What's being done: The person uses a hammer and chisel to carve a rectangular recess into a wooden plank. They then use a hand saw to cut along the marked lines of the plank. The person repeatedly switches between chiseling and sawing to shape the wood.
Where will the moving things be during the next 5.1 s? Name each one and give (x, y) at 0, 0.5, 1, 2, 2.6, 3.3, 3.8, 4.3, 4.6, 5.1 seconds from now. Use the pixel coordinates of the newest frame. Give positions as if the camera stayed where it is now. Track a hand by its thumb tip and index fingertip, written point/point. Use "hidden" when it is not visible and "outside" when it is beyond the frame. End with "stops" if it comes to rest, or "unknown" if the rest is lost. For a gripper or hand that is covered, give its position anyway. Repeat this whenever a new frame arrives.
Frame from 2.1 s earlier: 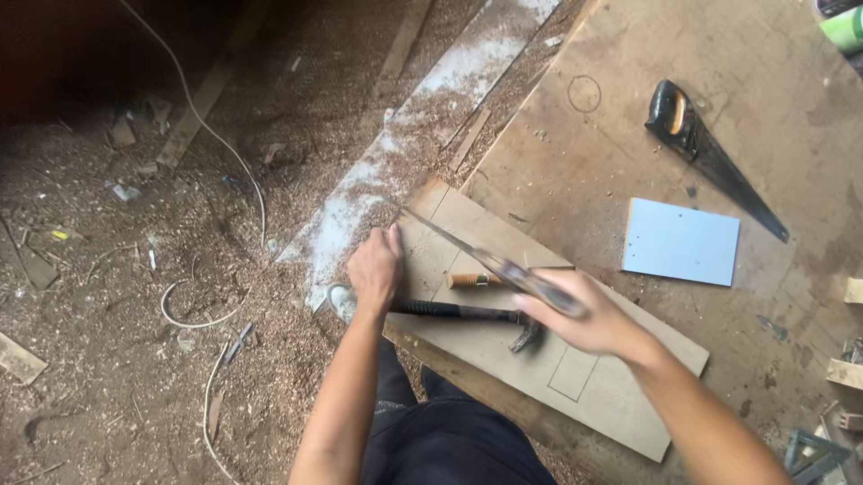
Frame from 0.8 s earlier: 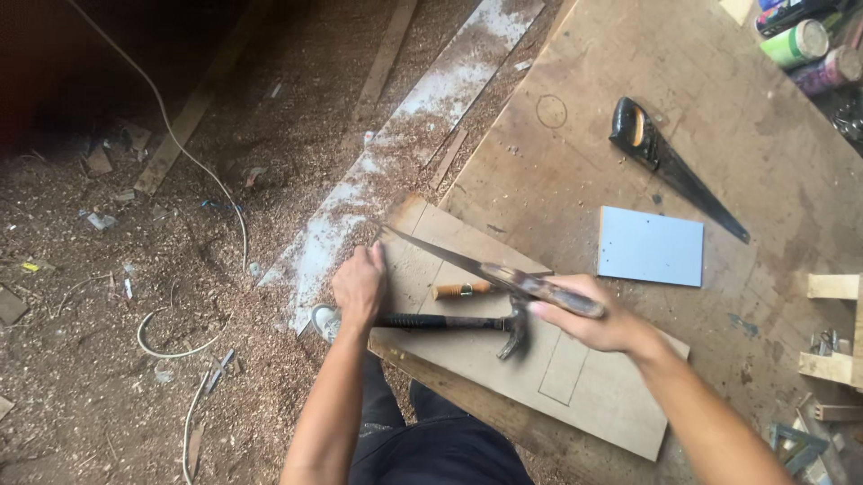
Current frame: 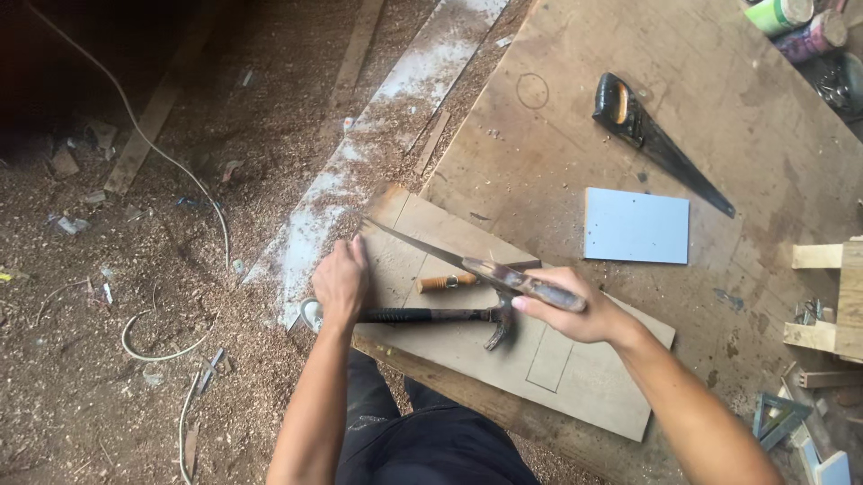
hand saw with worn wooden handle: (479, 268) (410, 238) (451, 269) (439, 258) (445, 264) (386, 235) (379, 230) (395, 230) (424, 239) (397, 232)
right hand: (511, 306)/(516, 309) (422, 265)/(426, 257) (467, 301)/(484, 304) (451, 287)/(458, 285) (471, 297)/(487, 300) (400, 255)/(411, 256) (383, 243)/(386, 236) (407, 259)/(421, 257) (450, 276)/(469, 277) (422, 264)/(439, 266)

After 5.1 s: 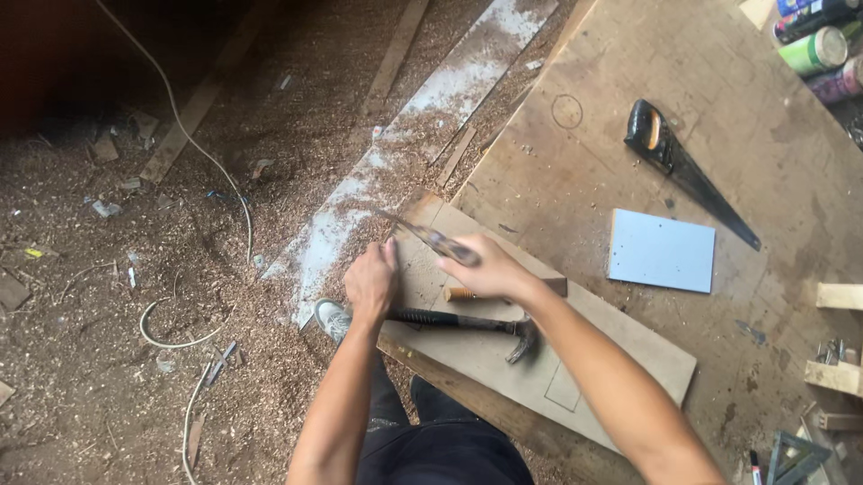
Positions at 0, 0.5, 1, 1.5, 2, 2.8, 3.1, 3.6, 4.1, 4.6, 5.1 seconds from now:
hand saw with worn wooden handle: (425, 234) (412, 223) (414, 221) (446, 240) (502, 229) (533, 271) (521, 269) (608, 287) stops
wooden-handled chisel: (475, 294) (475, 294) (475, 294) (475, 294) (475, 294) (545, 315) (560, 305) (563, 297) (574, 267) (602, 222) (636, 139)
left hand: (389, 242)/(381, 260) (413, 251)/(381, 258) (416, 254)/(382, 260) (416, 256)/(383, 260) (412, 264)/(384, 259) (453, 312)/(452, 285) (434, 277)/(435, 265) (426, 244)/(417, 239) (456, 171)/(447, 163) (507, 125)/(500, 118) (546, 83)/(534, 84)
right hand: (448, 268)/(464, 271) (419, 250)/(427, 251) (432, 253)/(435, 253) (472, 276)/(477, 274) (520, 280)/(521, 288) (505, 328)/(516, 325) (470, 346)/(512, 326) (487, 341)/(518, 330) (480, 349)/(498, 333) (486, 330)/(500, 325) (487, 311)/(524, 327)

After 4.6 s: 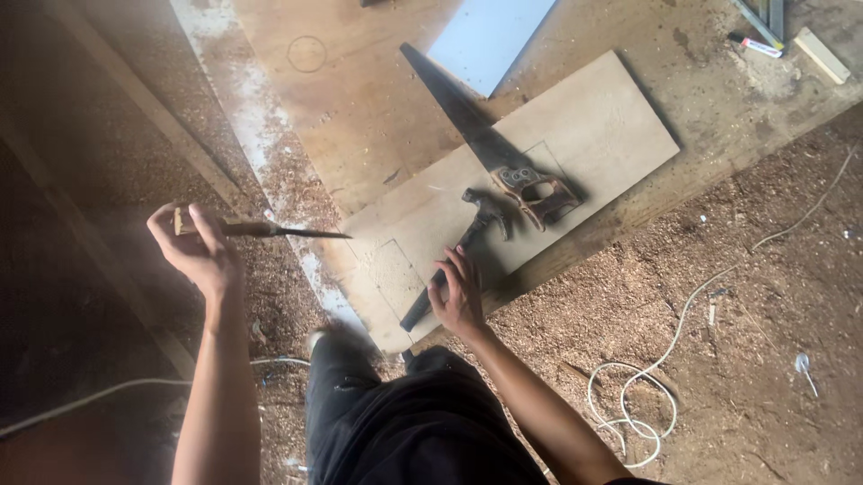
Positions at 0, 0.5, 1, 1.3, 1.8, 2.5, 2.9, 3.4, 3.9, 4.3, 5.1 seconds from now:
wooden-handled chisel: (266, 229) (238, 154) (265, 146) (279, 130) (267, 142) (310, 101) (270, 127) (317, 104) (321, 102) (278, 141) (305, 115)
left hand: (194, 203)/(187, 204) (194, 109)/(199, 114) (226, 91)/(234, 100) (240, 66)/(262, 97) (214, 75)/(239, 112) (304, 33)/(309, 73) (210, 74)/(240, 103) (313, 37)/(316, 78) (313, 34)/(323, 76) (225, 99)/(251, 122) (275, 61)/(291, 98)
right hand: (431, 281)/(439, 262) (414, 269)/(450, 248) (346, 264)/(395, 236) (343, 276)/(394, 234) (346, 278)/(389, 234) (351, 274)/(388, 233) (347, 278)/(388, 233) (347, 275)/(389, 234) (346, 273)/(390, 231) (349, 273)/(389, 230) (349, 266)/(395, 227)

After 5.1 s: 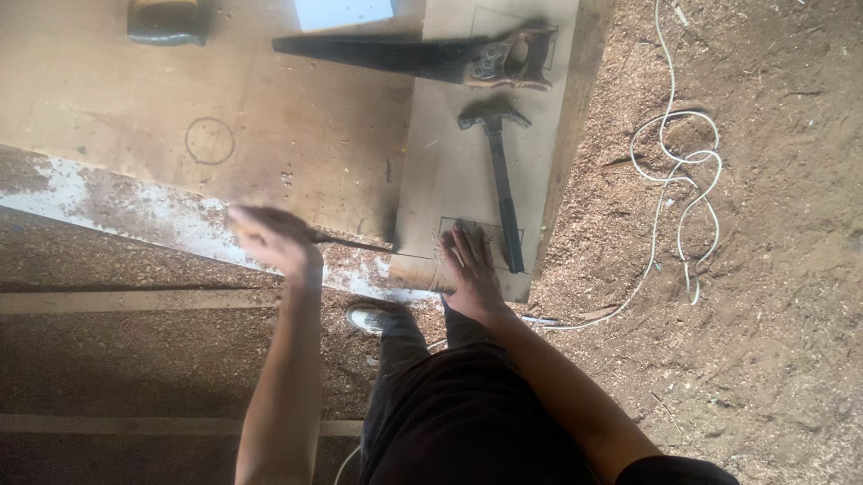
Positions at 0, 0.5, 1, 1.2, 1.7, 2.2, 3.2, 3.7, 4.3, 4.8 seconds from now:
black-handled claw hammer: (502, 183) (502, 183) (502, 183) (502, 183) (508, 182) (452, 192) (423, 265) (427, 226) (483, 174) (485, 177)
wooden-handled chisel: (314, 236) (350, 259) (369, 259) (372, 259) (373, 256) (367, 258) (374, 254) (366, 250) (369, 261) (377, 204)
left hand: (232, 213)/(272, 225) (319, 252)/(335, 253) (353, 254)/(361, 258) (370, 240)/(374, 257) (377, 233)/(380, 250) (374, 231)/(376, 253) (368, 234)/(378, 244) (373, 232)/(379, 249) (366, 247)/(375, 263) (376, 158)/(381, 185)
right hand: (437, 291)/(446, 233) (443, 291)/(447, 233) (441, 288)/(450, 230) (465, 239)/(489, 198) (497, 199)/(503, 199) (516, 246)/(536, 234) (488, 286)/(499, 268) (492, 285)/(506, 267) (490, 203)/(503, 196) (494, 202)/(505, 186)

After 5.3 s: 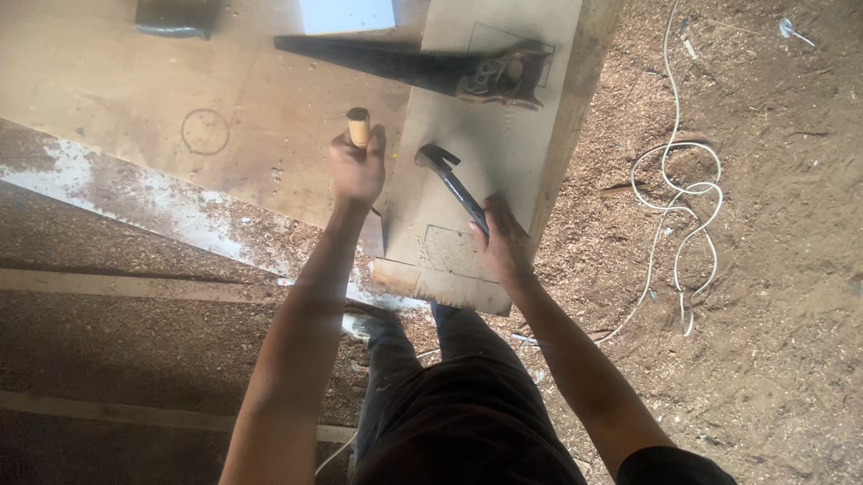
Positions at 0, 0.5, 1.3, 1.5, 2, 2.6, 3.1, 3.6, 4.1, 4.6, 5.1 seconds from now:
black-handled claw hammer: (465, 198) (465, 198) (467, 201) (467, 200) (465, 197) (464, 192) (456, 191) (497, 164) (498, 266) (443, 272) (519, 237)
wooden-handled chisel: (365, 182) (364, 250) (398, 170) (398, 172) (359, 299) (356, 202) (357, 187) (368, 265) (372, 259) (363, 261) (376, 258)
left hand: (378, 130)/(380, 143) (374, 223)/(381, 246) (419, 123)/(411, 135) (419, 123)/(412, 137) (356, 291)/(367, 311) (360, 163)/(365, 190) (368, 144)/(371, 166) (386, 243)/(385, 264) (390, 246)/(392, 254) (384, 246)/(391, 249) (397, 237)/(393, 256)
right hand: (473, 222)/(486, 203) (474, 223)/(486, 206) (473, 224)/(486, 208) (475, 225)/(488, 209) (473, 222)/(486, 204) (470, 217)/(484, 200) (468, 219)/(482, 198) (527, 233)/(533, 223) (514, 309)/(522, 294) (506, 307)/(514, 294) (522, 299)/(529, 284)

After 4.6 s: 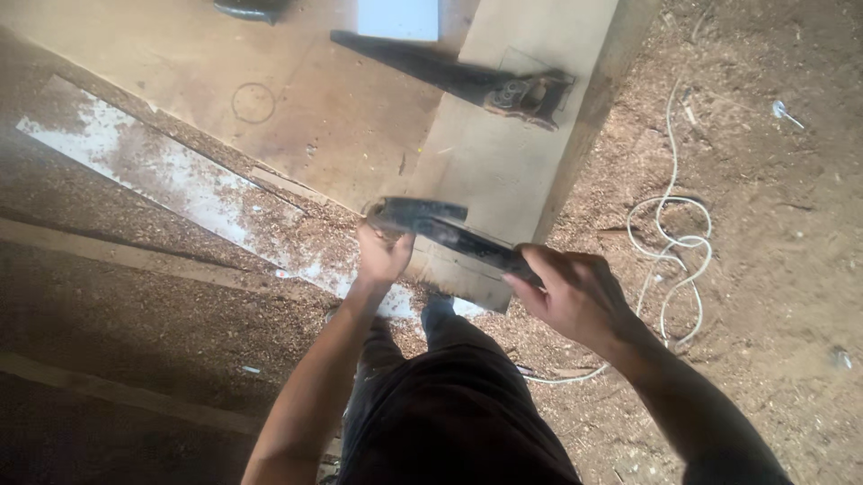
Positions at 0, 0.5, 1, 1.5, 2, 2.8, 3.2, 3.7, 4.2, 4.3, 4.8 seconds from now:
black-handled claw hammer: (465, 242) (535, 217) (472, 256) (501, 205) (502, 214) (499, 211) stops
wooden-handled chisel: (388, 234) (397, 238) (401, 242) (363, 249) (368, 195) (372, 185) (383, 242) (401, 185) (360, 218) (361, 200) (317, 245)
left hand: (409, 224)/(415, 228) (419, 222)/(413, 239) (427, 234)/(421, 235) (354, 240)/(364, 260) (368, 151)/(369, 173) (375, 144)/(372, 166) (390, 223)/(395, 239) (413, 156)/(414, 173) (349, 190)/(352, 213) (350, 164)/(349, 186) (270, 224)/(278, 248)
right hand: (518, 278)/(525, 268) (532, 272)/(539, 261) (512, 284)/(520, 278) (497, 229)/(505, 233) (496, 229)/(502, 235) (493, 227)/(500, 234) stops

